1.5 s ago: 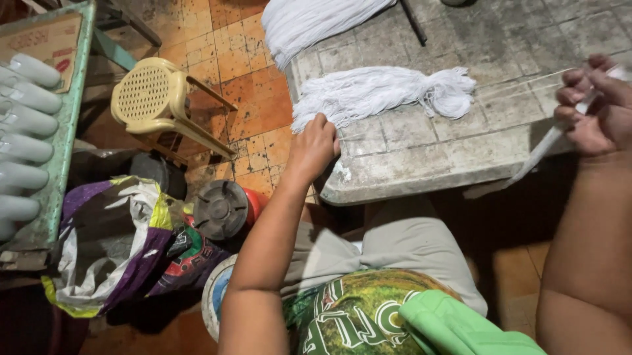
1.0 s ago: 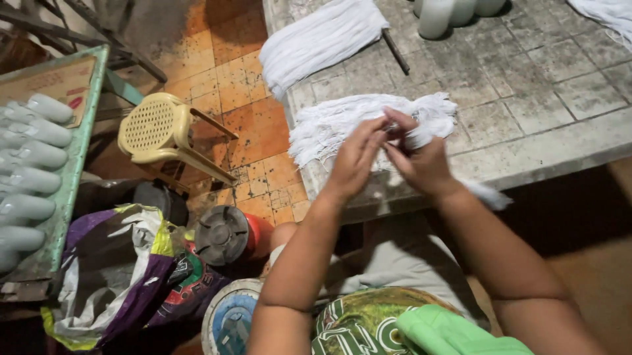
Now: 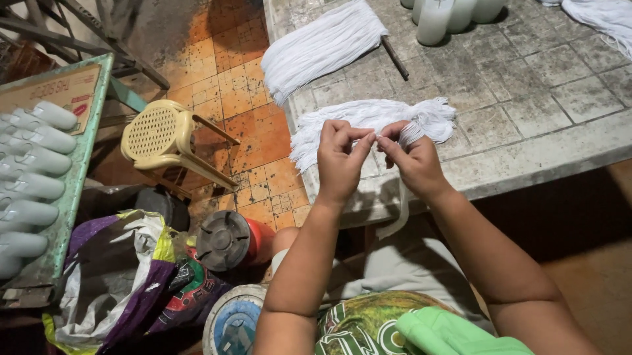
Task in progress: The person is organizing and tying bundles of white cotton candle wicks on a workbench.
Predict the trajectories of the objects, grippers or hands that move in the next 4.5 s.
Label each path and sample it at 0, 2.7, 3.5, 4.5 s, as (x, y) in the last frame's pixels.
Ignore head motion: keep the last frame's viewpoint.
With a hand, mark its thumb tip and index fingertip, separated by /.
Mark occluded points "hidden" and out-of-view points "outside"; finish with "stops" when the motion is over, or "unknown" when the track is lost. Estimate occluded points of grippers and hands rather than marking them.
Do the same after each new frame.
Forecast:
small bunch of white wicks: (407, 168) hidden (435, 161) (442, 162)
left hand: (373, 134)/(370, 128) (372, 129)/(374, 115) (343, 161)/(343, 172) (360, 164)/(359, 165)

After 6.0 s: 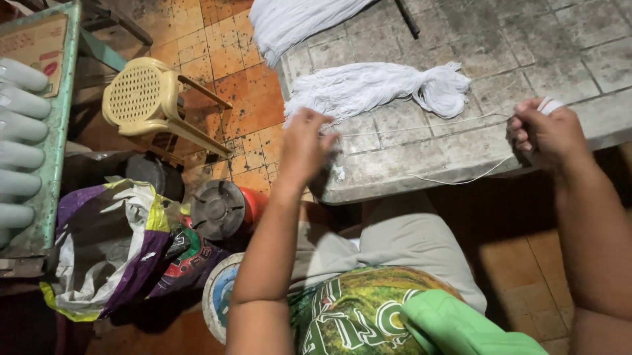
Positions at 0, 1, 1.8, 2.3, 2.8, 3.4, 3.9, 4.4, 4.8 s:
small bunch of white wicks: (546, 106) (539, 141) (574, 151) (475, 136) (529, 116) (530, 117) (526, 121) (503, 124) (479, 126)
single white wick strand: (444, 125) (441, 122) (475, 121) (454, 131) (430, 143) (434, 152) (442, 150) (487, 130) (453, 135)
left hand: (343, 142)/(336, 126) (337, 155)/(335, 158) (319, 127)/(315, 123) (397, 161)/(392, 164) (362, 161)/(361, 163) (341, 153)/(340, 159) (389, 179)/(381, 174) (351, 154)/(347, 153) (346, 128)/(350, 121)
right hand: (517, 108)/(526, 109) (546, 102)/(555, 107) (595, 93)/(599, 96) (454, 156)/(447, 159) (491, 128)/(490, 135) (502, 123)/(500, 131) (498, 125)/(502, 134) unknown

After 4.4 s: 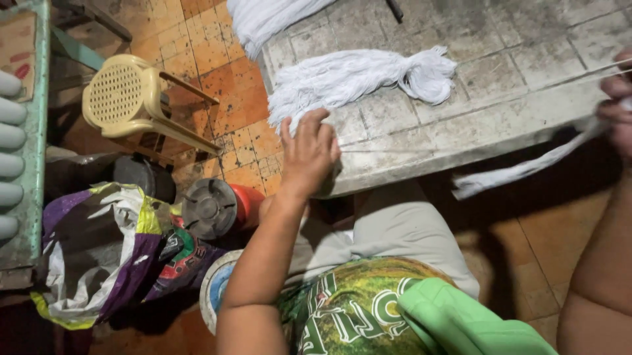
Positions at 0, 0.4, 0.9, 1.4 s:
small bunch of white wicks: (491, 106) (466, 110) (430, 131) (417, 128)
single white wick strand: (474, 113) (440, 121) (394, 130) (381, 122)
left hand: (337, 145)/(333, 144) (329, 119)/(333, 111) (387, 129)/(387, 121) (375, 122)/(372, 112)

